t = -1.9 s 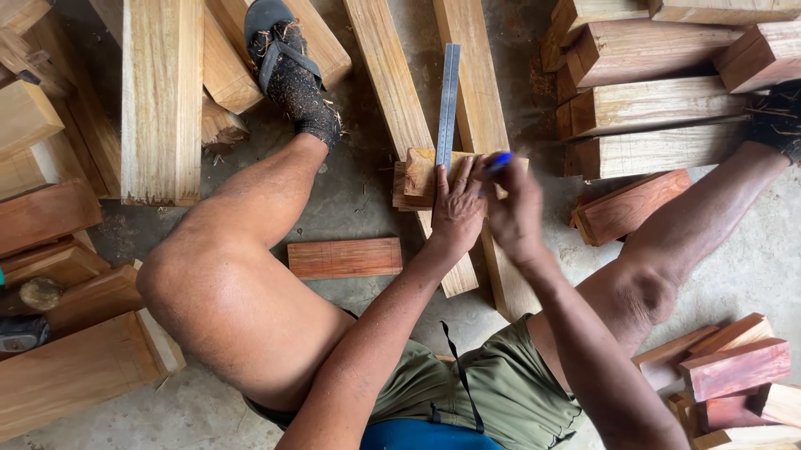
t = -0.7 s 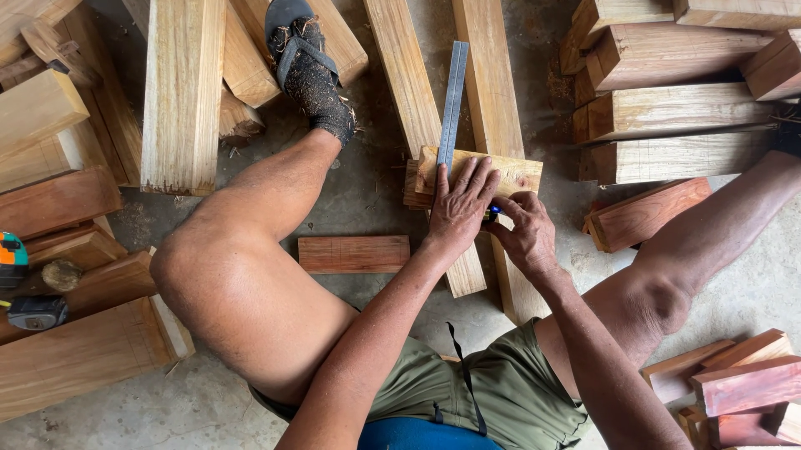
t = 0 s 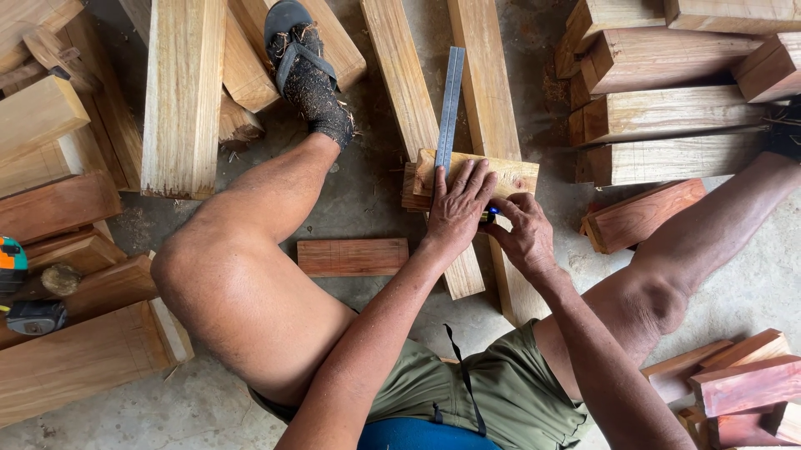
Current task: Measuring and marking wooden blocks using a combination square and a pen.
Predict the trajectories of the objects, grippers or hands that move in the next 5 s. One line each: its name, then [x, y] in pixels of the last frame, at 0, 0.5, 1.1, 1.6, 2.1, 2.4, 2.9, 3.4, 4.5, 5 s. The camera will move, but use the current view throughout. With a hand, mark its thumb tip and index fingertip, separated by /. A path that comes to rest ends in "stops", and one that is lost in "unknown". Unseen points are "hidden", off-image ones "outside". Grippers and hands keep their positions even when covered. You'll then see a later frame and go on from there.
combination square: [447, 135] [447, 132] [448, 132] [444, 133] [445, 123] [448, 97] [444, 130] [517, 173] [617, 215] [486, 170]
blue-capped pen: [494, 212] [496, 212] [495, 214] [465, 145] [422, 163] [423, 135] [406, 200] [533, 262] [610, 300] [510, 256]
yellowish wooden block: [477, 177] [477, 175] [477, 176] [474, 178] [480, 179] [474, 180] [474, 177] [482, 185] [529, 182] [491, 193]
left hand: [479, 205]/[493, 172] [476, 203]/[493, 169] [475, 204]/[493, 170] [472, 203]/[484, 181] [471, 195]/[475, 173] [471, 208]/[484, 185] [485, 203]/[492, 167] [551, 224]/[530, 187] [472, 205]/[477, 123] [465, 215]/[470, 164]
right hand: [485, 227]/[491, 198] [485, 225]/[490, 198] [485, 226]/[490, 198] [458, 147]/[453, 139] [416, 167]/[425, 161] [415, 134]/[422, 118] [406, 202]/[415, 199] [533, 243]/[506, 241] [599, 281]/[595, 261] [495, 243]/[490, 230]

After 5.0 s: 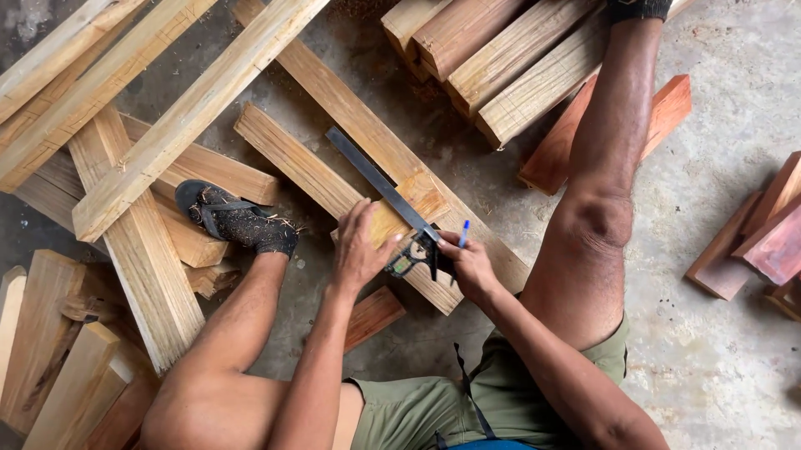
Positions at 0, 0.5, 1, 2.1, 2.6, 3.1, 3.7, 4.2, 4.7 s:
blue-capped pen: [462, 244] [451, 242] [450, 240] [481, 226] [451, 230] [450, 229] [445, 226] [438, 224] [425, 194]
left hand: [397, 239]/[372, 201] [406, 237]/[405, 211] [408, 234]/[411, 214] stops
right hand: [441, 242]/[433, 233] [432, 239]/[424, 229] [431, 236]/[421, 223] [477, 212]/[461, 224] [438, 229]/[436, 219] [435, 229]/[433, 218] [431, 226]/[427, 215] [424, 223]/[420, 216] [410, 195]/[406, 185]

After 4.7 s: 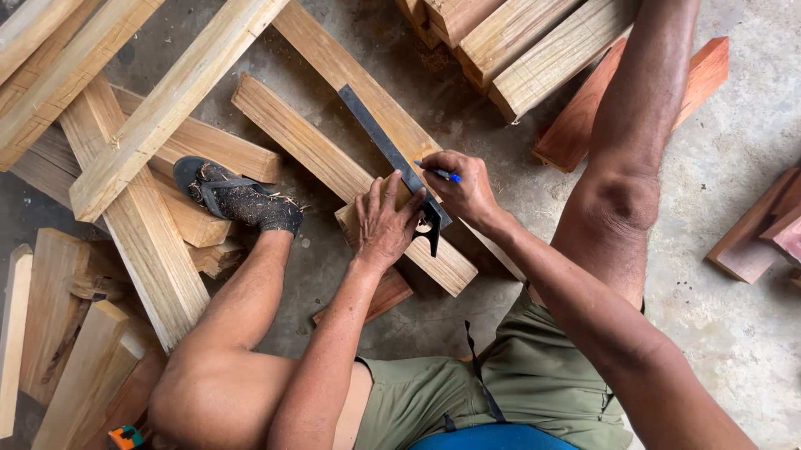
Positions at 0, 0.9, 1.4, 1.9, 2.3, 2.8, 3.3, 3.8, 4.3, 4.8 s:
combination square: [402, 169] [401, 166] [403, 184] [301, 225] [335, 206] [355, 203] [356, 173] stops
blue-capped pen: [442, 172] [448, 144] [458, 223] [417, 197] [412, 186] [423, 229] [438, 222] [445, 220] [428, 205] [357, 222]
yellowish wooden block: [404, 190] [404, 186] [393, 201] [396, 198] [390, 195] [385, 196] [409, 183] [410, 184] [406, 182] [403, 187]
left hand: [419, 215]/[427, 191] [421, 212]/[427, 187] [406, 213]/[395, 192] [321, 248]/[310, 232] [347, 241]/[339, 227] [387, 247]/[356, 230] [417, 208]/[420, 171] [429, 211]/[422, 171] [421, 208]/[418, 168] [430, 197]/[409, 171]
right hand: [426, 173]/[422, 163] [426, 147]/[427, 149] [428, 227]/[429, 217] [417, 224]/[394, 174] [416, 214]/[389, 168] [427, 239]/[411, 214] [433, 229]/[418, 205] [436, 228]/[419, 202] [412, 214]/[406, 194] [348, 235]/[350, 224]

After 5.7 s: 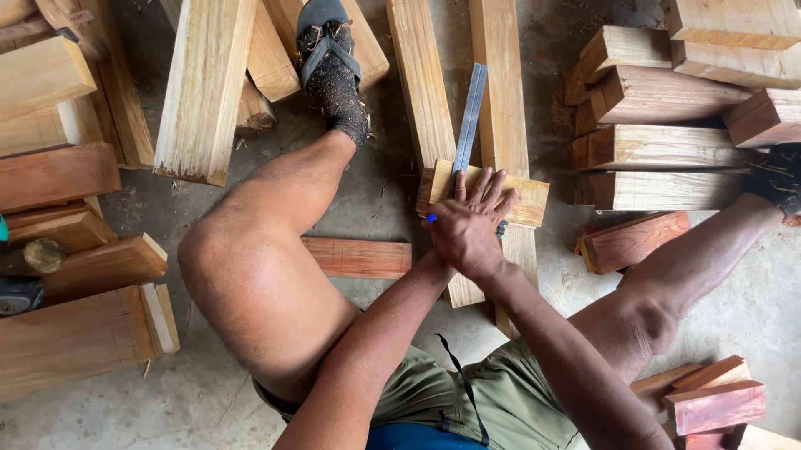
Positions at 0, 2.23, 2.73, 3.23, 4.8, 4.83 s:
combination square: [466, 144] [500, 211] [443, 187] [390, 164] [532, 104] [536, 110]
blue-capped pen: [431, 219] hidden hidden hidden outside outside
yellowish wooden block: [489, 193] hidden hidden [471, 181] outside outside
left hand: [511, 225]/[522, 186] [513, 235]/[504, 226] [438, 156]/[434, 146] [449, 178]/[449, 169] outside outside

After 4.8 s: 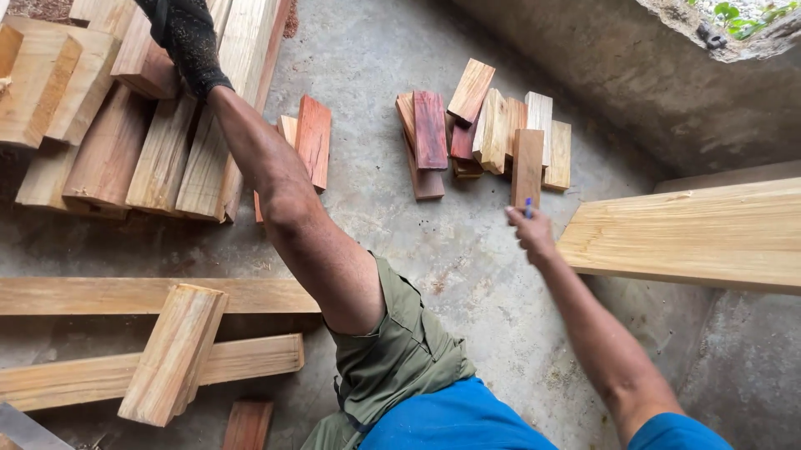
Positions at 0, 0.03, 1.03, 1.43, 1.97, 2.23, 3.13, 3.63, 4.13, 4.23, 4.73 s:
combination square: [28, 429] [24, 441] [179, 263] [247, 266] [201, 315] [201, 310] stops
blue-capped pen: [528, 209] [513, 213] [266, 283] [321, 287] [289, 315] [288, 315] [284, 319] [285, 319] [290, 307] [291, 287] [225, 292]
yellowish wooden block: [527, 169] [530, 231] stops
pale grained wooden block: [173, 352] [173, 352] [173, 352] [202, 338] [207, 342] [206, 338] [205, 340] [206, 340] [204, 342] stops
left hand: [149, 28]/[161, 29] [150, 65]/[164, 63] [199, 346]/[132, 315] [231, 349]/[177, 322] [240, 336]/[198, 318] [239, 334]/[217, 313] [240, 328]/[225, 311] stops
right hand: [508, 209]/[507, 213] [495, 212]/[494, 215] [235, 274]/[213, 268] [296, 285]/[285, 278] [264, 315]/[254, 313] [262, 314]/[253, 311] [261, 308]/[244, 311] [261, 308]/[244, 310] [269, 297]/[263, 302] [270, 279]/[270, 288] [214, 297]/[207, 291]

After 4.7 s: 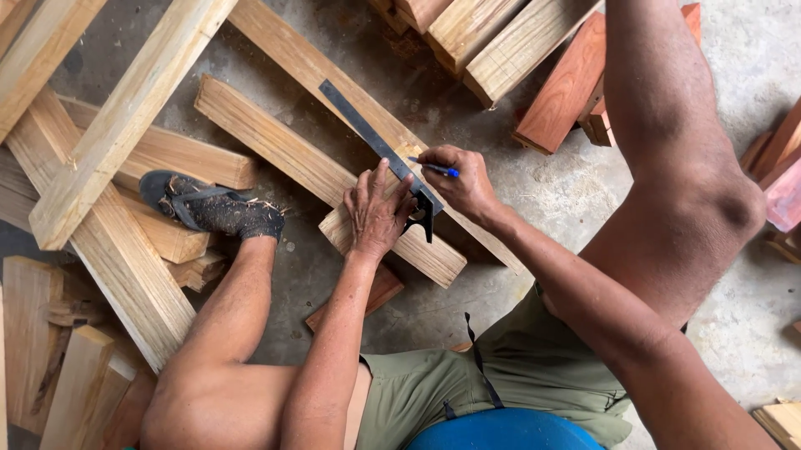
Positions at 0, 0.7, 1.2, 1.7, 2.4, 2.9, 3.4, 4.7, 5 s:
combination square: [393, 162] [395, 159] [396, 157] [393, 157] [394, 156] [397, 157] [399, 155] [482, 114] [454, 130]
blue-capped pen: [436, 169] [446, 184] [452, 207] [452, 203] [475, 156] [424, 147] [447, 168] [533, 176] [515, 190]
left hand: [412, 202]/[416, 176] [417, 201]/[416, 179] [416, 200]/[418, 176] [417, 198]/[418, 175] [418, 197]/[419, 173] [419, 198]/[423, 171] [421, 197]/[422, 176] [383, 225]/[381, 166] [407, 214]/[383, 163]
right hand: [425, 167]/[421, 157] [441, 183]/[431, 182] [439, 197]/[431, 195] [440, 193]/[429, 183] [455, 162]/[450, 163] [415, 152]/[408, 142] [441, 175]/[431, 166] [516, 153]/[507, 140] [494, 169]/[486, 154]

